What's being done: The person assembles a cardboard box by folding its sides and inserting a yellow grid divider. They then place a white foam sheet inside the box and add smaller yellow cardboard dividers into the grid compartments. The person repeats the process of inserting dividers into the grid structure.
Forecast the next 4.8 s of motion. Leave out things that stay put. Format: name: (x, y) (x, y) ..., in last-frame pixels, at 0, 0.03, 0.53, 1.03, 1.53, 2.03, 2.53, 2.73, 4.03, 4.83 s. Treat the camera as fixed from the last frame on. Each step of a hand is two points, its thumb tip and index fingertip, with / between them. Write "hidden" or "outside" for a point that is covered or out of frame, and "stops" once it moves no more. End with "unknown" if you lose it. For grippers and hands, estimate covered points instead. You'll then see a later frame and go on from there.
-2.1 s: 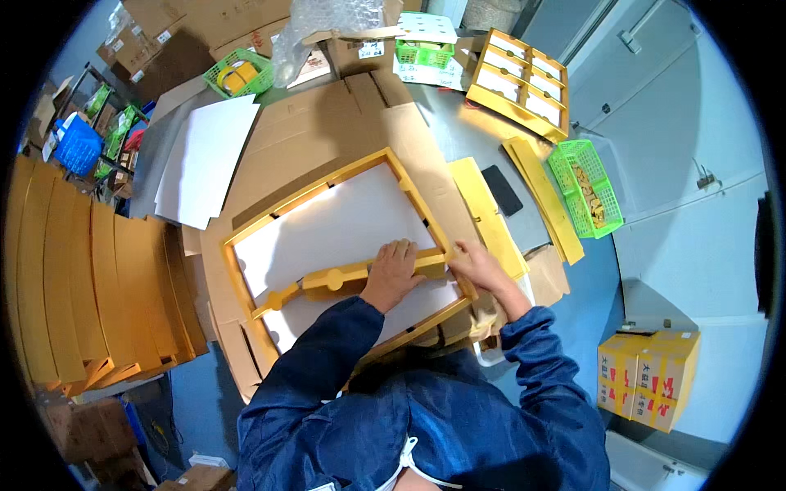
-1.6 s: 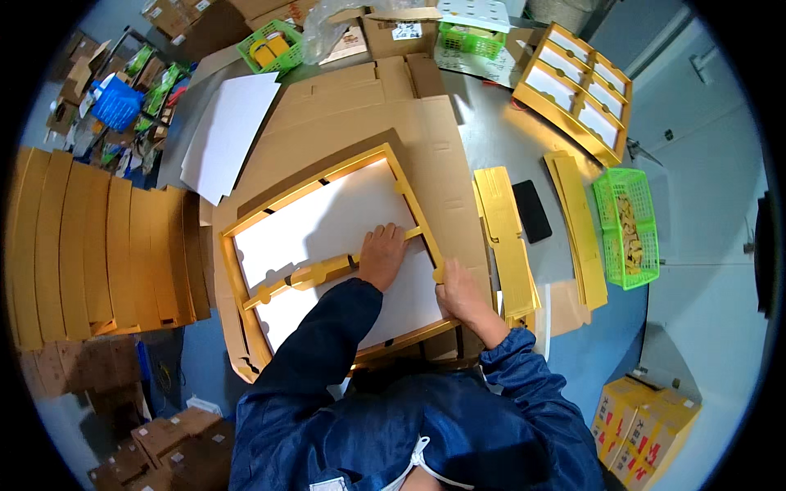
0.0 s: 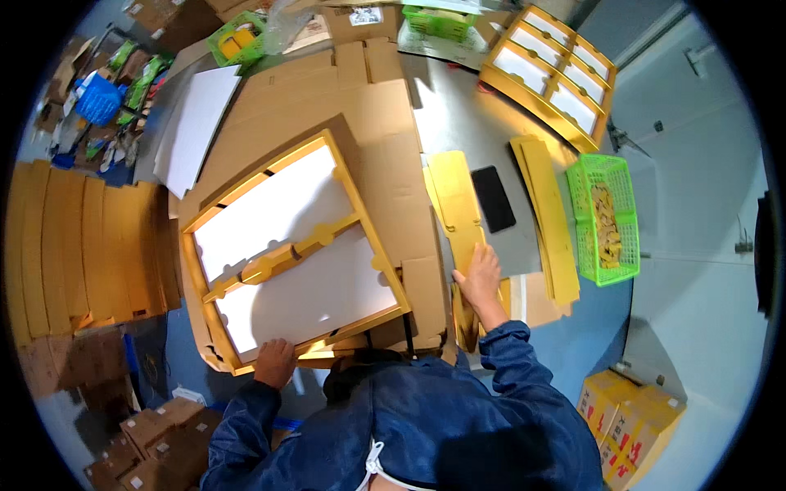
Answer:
yellow cardboard tray with white liner: (292, 255) (293, 257) (301, 238) (286, 249) (284, 256) stops
yellow cardboard cross divider: (459, 215) (458, 214) (481, 206) (464, 223) (468, 221) (415, 211) (377, 208) (319, 267) (227, 330) (266, 305)
yellow cardboard cross divider: hidden hidden hidden hidden hidden (451, 207) (406, 238) (405, 198) stops
left hand: (295, 358)/(290, 352) (297, 358)/(292, 353) (377, 285)/(365, 277) (366, 269)/(354, 271) (347, 267)/(345, 265) (355, 276)/(355, 273) (313, 272)/(324, 253) (290, 262)/(310, 253) (195, 317)/(202, 303) (190, 294)/(177, 271)
right hand: (456, 271)/(480, 244) (458, 271)/(481, 243) (486, 264)/(500, 236) (472, 278)/(490, 247) (477, 277)/(488, 253) (432, 268)/(448, 236) (438, 297)/(443, 247) (413, 318)/(406, 263) (273, 381)/(285, 321) (357, 314)/(365, 303)

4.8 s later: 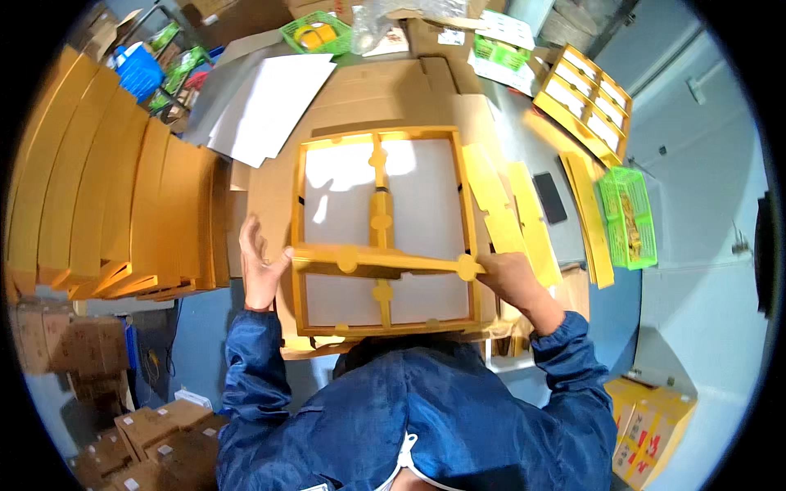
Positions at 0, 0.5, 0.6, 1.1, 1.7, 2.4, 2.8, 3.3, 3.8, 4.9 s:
yellow cardboard cross divider: (391, 263) (427, 243) (464, 244) (406, 197) (396, 194) (391, 191) (382, 187) stops
left hand: (293, 250)/(277, 224) (366, 280)/(357, 278) (384, 279)/(377, 275) (312, 227)/(300, 221) (319, 232)/(306, 231) (316, 233)/(305, 231) (312, 232)/(298, 221) (371, 197)/(370, 192) (393, 204)/(379, 203) (388, 200)/(376, 199)
right hand: (473, 274)/(479, 264) (434, 259)/(414, 222) (400, 275)/(386, 252) (347, 207)/(350, 206) (342, 202)/(341, 198) (327, 206)/(328, 206) (333, 194)/(337, 179) (400, 198)/(411, 193) (400, 195)/(410, 193) (401, 193)/(405, 186)

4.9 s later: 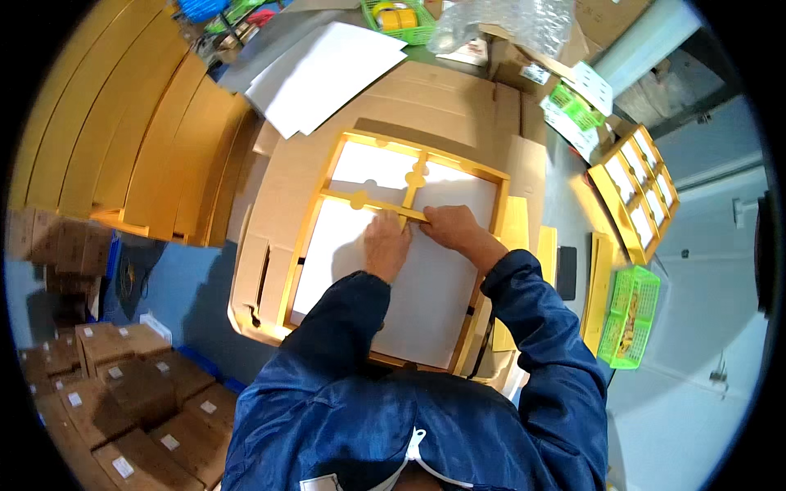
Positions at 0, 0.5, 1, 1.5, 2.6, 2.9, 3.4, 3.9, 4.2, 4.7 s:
yellow cardboard cross divider: (513, 239) (513, 239) (513, 239) (517, 256) (442, 314) (410, 335) (359, 298) (369, 306) (386, 347) (425, 340)
left hand: (411, 225)/(399, 220) (476, 245)/(467, 231) (454, 237)/(451, 228) (461, 233)/(461, 224) (421, 312)/(429, 299) (386, 315)/(401, 301) (314, 258)/(331, 247) (275, 268)/(281, 247) (312, 355)/(314, 331) (350, 340)/(344, 325)
right hand: (427, 223)/(433, 216) (471, 275)/(488, 261) (468, 270)/(476, 270) (486, 265)/(499, 262) (415, 333)/(455, 289) (401, 346)/(413, 317) (399, 352)/(421, 307) (437, 333)/(453, 323) (467, 346)/(477, 332) (372, 343)/(379, 332)

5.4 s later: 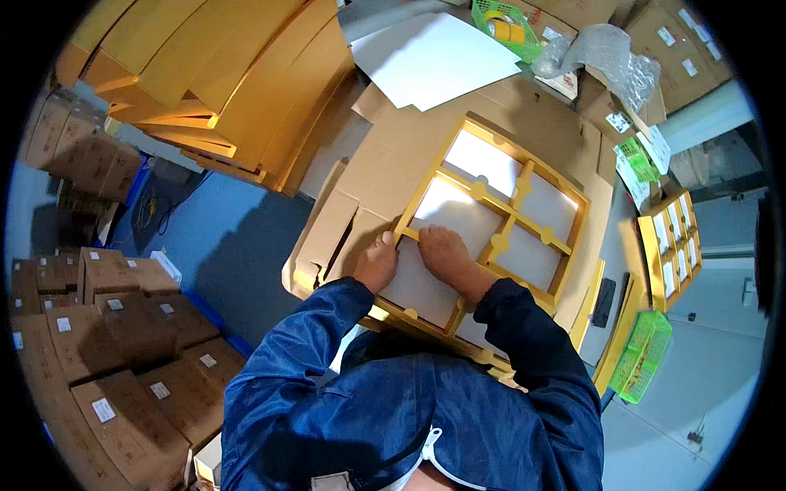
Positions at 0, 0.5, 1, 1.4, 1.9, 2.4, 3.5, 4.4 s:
yellow cardboard cross divider: (481, 269) (480, 273) (476, 266) (473, 268) (473, 271) (465, 267) (468, 265) (477, 261)
left hand: (396, 248)/(386, 244) (465, 272)/(471, 264) (478, 287)/(471, 278) (475, 283)/(467, 276) (523, 311)/(527, 296) (508, 298)/(508, 293) (368, 252)/(363, 245) (379, 274)/(375, 262)
right hand: (425, 243)/(428, 242) (486, 290)/(500, 276) (483, 280)/(493, 278) (482, 281)/(489, 281) (536, 322)/(547, 308) (512, 329)/(519, 329) (505, 345)/(518, 333) (489, 283)/(515, 265)

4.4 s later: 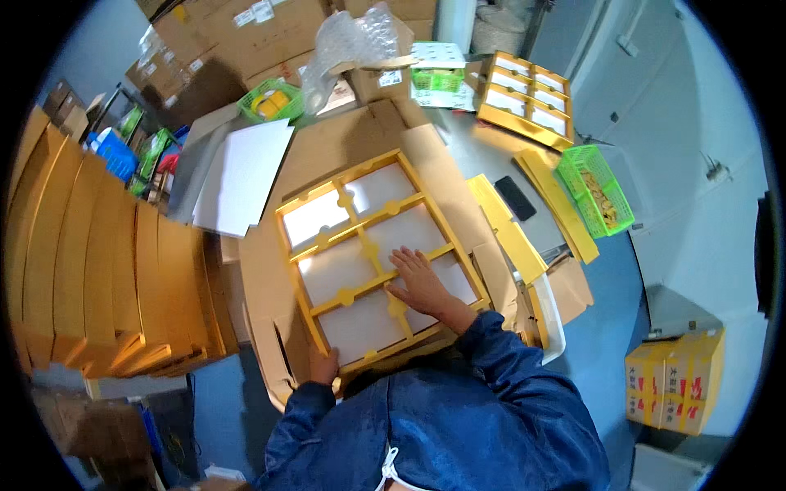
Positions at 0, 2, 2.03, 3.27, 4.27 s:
yellow cardboard tray with white liner: (375, 255) (533, 87) (535, 87) (382, 267) (369, 300)
long yellow cardboard divider: (371, 252) (534, 83) (537, 84) (387, 251) (377, 286)
yellow cardboard cross divider: (359, 227) (541, 69) (543, 70) (371, 221) (353, 262)
yellow cardboard cross divider: (383, 279) (539, 84) (542, 84) (401, 284) (398, 316)
yellow six-compartment cardboard tray: (527, 99) (522, 132) (525, 132) (406, 293) hidden
left hand: (335, 350)/(327, 344) (477, 102)/(473, 108) (479, 101)/(474, 107) (394, 366)/(379, 357) (196, 433)/(196, 419)
right hand: (397, 286)/(403, 255) (570, 123)/(561, 126) (569, 126)/(561, 128) (485, 229)/(477, 238) (337, 248)/(331, 233)

